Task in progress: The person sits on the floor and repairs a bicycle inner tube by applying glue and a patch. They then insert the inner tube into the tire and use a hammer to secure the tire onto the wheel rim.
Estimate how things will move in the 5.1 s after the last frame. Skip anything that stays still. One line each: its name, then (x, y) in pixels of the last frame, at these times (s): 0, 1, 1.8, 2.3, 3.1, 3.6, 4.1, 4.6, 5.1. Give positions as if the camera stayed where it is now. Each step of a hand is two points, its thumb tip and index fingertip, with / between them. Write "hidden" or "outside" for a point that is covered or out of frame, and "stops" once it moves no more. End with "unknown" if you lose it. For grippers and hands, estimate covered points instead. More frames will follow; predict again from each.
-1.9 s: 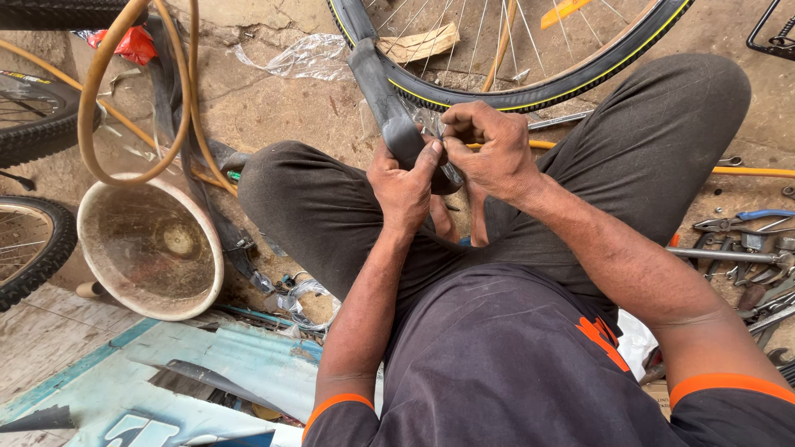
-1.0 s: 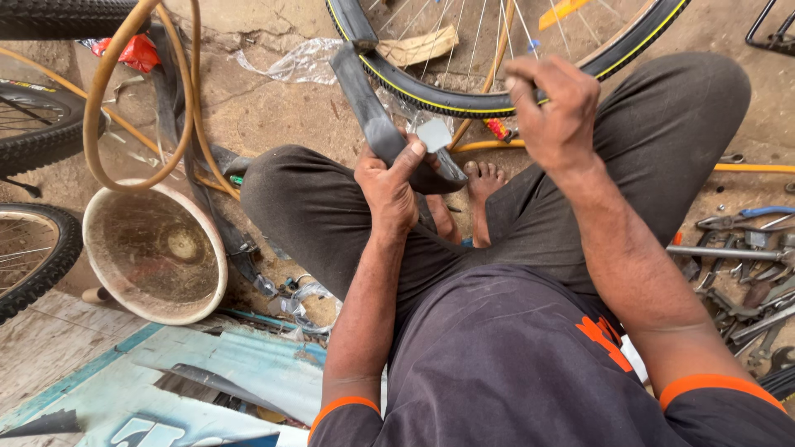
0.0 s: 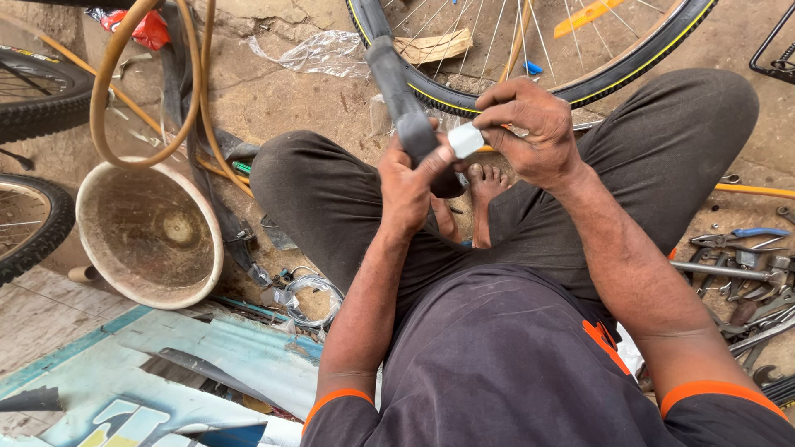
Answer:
black rubber inner tube: (411, 124) (430, 125) (431, 117) (432, 112) (435, 108) (432, 102) (427, 99) (437, 89) (437, 90)
small square tire patch: (465, 139) (483, 119) (445, 129) (439, 134) (439, 132) (437, 132) (433, 121) (443, 103) hidden
left hand: (447, 153)/(433, 122) (444, 157)/(434, 122) (451, 163)/(435, 113) (454, 164)/(438, 112) (455, 164)/(440, 111) (454, 157)/(436, 109) (456, 152)/(432, 104) (436, 126)/(432, 112) (448, 104)/(468, 106)
right hand: (476, 134)/(477, 125) (506, 113)/(499, 106) (457, 109)/(450, 106) (447, 114)/(439, 112) (446, 115)/(446, 88) (426, 118)/(447, 61) (427, 127)/(447, 71) (446, 123)/(443, 121) (445, 126)/(432, 131)

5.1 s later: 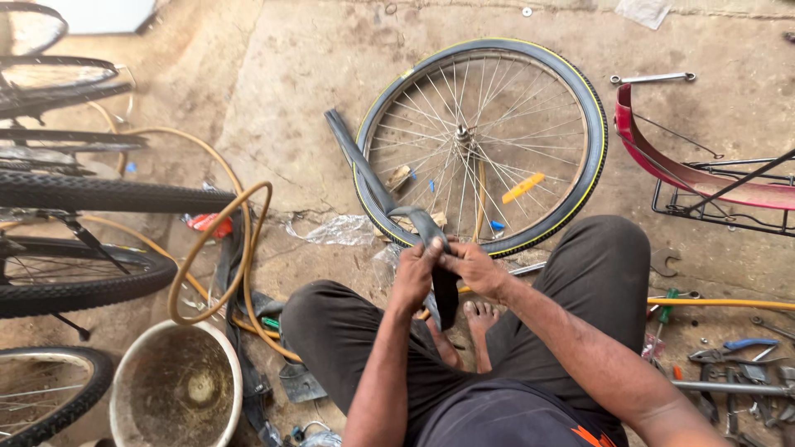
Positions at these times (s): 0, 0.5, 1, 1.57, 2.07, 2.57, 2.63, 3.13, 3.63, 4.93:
black rubber inner tube: (430, 232) (425, 228) (429, 228) (424, 232) (420, 232) (445, 230) (452, 231) (475, 213) (468, 239) (511, 259)
left hand: (437, 240)/(452, 241) (431, 236)/(438, 242) (435, 239)/(435, 247) (431, 231)/(448, 235) (433, 232)/(435, 241) (457, 234)/(455, 237) (463, 233)/(460, 234) (488, 252)/(481, 259) (469, 271)/(478, 271) (525, 283)/(517, 288)
right hand: (439, 257)/(429, 262) (435, 250)/(432, 246) (435, 254)/(436, 256) (429, 258)/(427, 264) (455, 249)/(454, 245) (566, 247)/(560, 252) (554, 266)/(548, 271) (546, 307)/(540, 308) (563, 275)/(555, 276) (539, 318)/(537, 312)

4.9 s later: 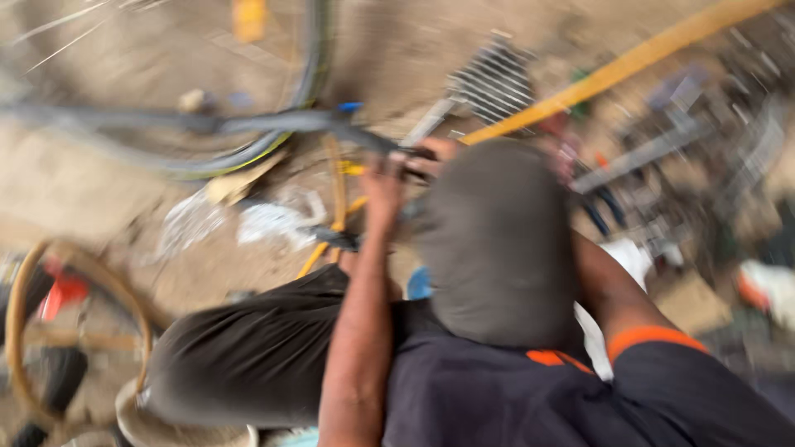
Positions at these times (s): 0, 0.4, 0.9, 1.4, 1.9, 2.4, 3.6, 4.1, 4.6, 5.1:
black rubber inner tube: (366, 139) (341, 117) (318, 126) (336, 115) (321, 121) (323, 97) (357, 67) (348, 46) (345, 42) (335, 42)
wooden-handled hammer: (688, 257) (688, 257) (689, 238) (693, 229) hidden hidden hidden hidden (484, 136) (512, 154)
black-and-white printed patch sheet: (493, 84) (493, 84) (493, 84) (493, 84) (493, 84) (451, 66) (361, 30) stops
left hand: (398, 156)/(396, 162) (398, 159)/(397, 167) (372, 153)/(367, 155) (348, 118)/(347, 118) (332, 124)/(331, 124) (337, 104)/(337, 103) (337, 52)/(333, 62) (383, 67)/(360, 45) (394, 71)/(350, 44) (398, 70)/(346, 45)
right hand: (434, 179)/(429, 172) (620, 192)/(630, 184) (663, 241)/(693, 240) (644, 204)/(679, 194) (524, 125)/(539, 106) (466, 74)/(457, 36) (401, 81)/(401, 79) (385, 51)/(395, 46) (473, 120)/(488, 92) (510, 154)/(526, 131)

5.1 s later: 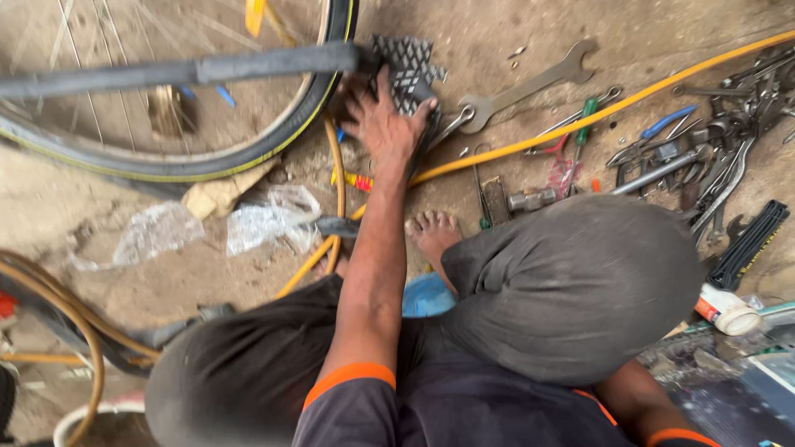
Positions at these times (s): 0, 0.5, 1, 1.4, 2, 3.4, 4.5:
wooden-handled hammer: (532, 200) (479, 125) (431, 90) (418, 80) (415, 60) (431, 81) (416, 62)
right hand: (530, 201)/(549, 180) (492, 157)/(495, 134) (455, 107)/(448, 78) (447, 104)/(442, 74) (445, 96)/(444, 65) (453, 112)/(455, 80) (444, 99)/(445, 64)

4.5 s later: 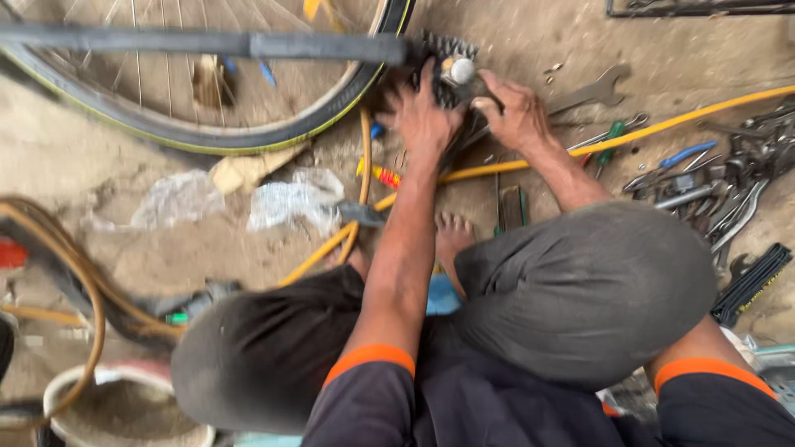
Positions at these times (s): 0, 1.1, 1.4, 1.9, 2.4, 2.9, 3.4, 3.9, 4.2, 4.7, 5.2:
black rubber inner tube: (412, 52) (412, 60) (407, 68) (458, 93) (441, 130) (437, 128) (433, 122) (447, 130) (446, 128) (456, 123) (458, 119)
wooden-handled hammer: (458, 72) (468, 78) (498, 90) (524, 134) stops
left hand: (468, 105)/(426, 61) (469, 113)/(425, 67) (456, 117)/(422, 85) (441, 125)/(430, 115) (437, 112)/(433, 98) (427, 105)/(440, 110) (435, 135)/(437, 140) (438, 130)/(447, 139) (436, 129)/(448, 134) (446, 121)/(454, 124) (444, 126)/(446, 114)
right hand: (477, 111)/(482, 77) (485, 113)/(491, 85) (511, 124)/(506, 128) (481, 131)/(497, 101) (456, 150)/(445, 141) (452, 153)/(445, 139) (448, 138)/(447, 129) (459, 132)/(444, 126) (460, 133)/(443, 136) (473, 130)/(461, 141) (470, 124)/(454, 131)

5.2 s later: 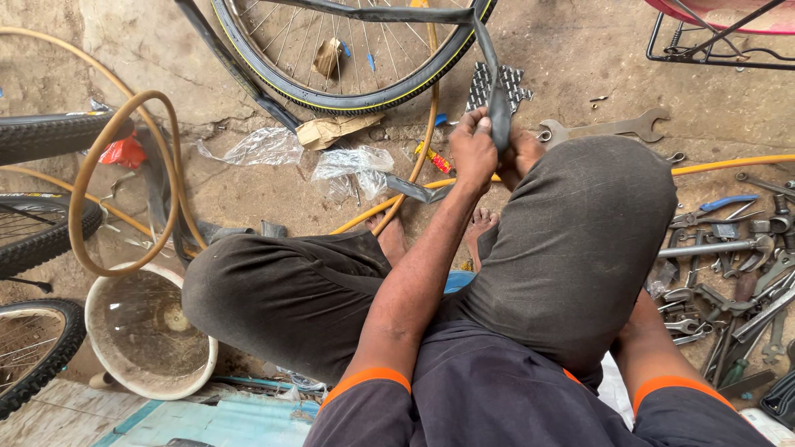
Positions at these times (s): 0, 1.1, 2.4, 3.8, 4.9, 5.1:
black rubber inner tube: (499, 118) (503, 122) (470, 80) (500, 52) hidden hidden
clear plastic wrapper: (352, 169) (352, 169) (385, 132) (332, 153) stops
left hand: (484, 117)/(489, 110) (491, 126)/(493, 118) (358, 101)/(376, 82) (337, 174)/(334, 162) (394, 91)/(389, 81) (467, 125)/(462, 109)
right hand: (510, 127)/(494, 132) (508, 147)/(496, 138) outside (646, 22)/(647, 33) (485, 40)/(496, 41) (454, 45)/(465, 46)

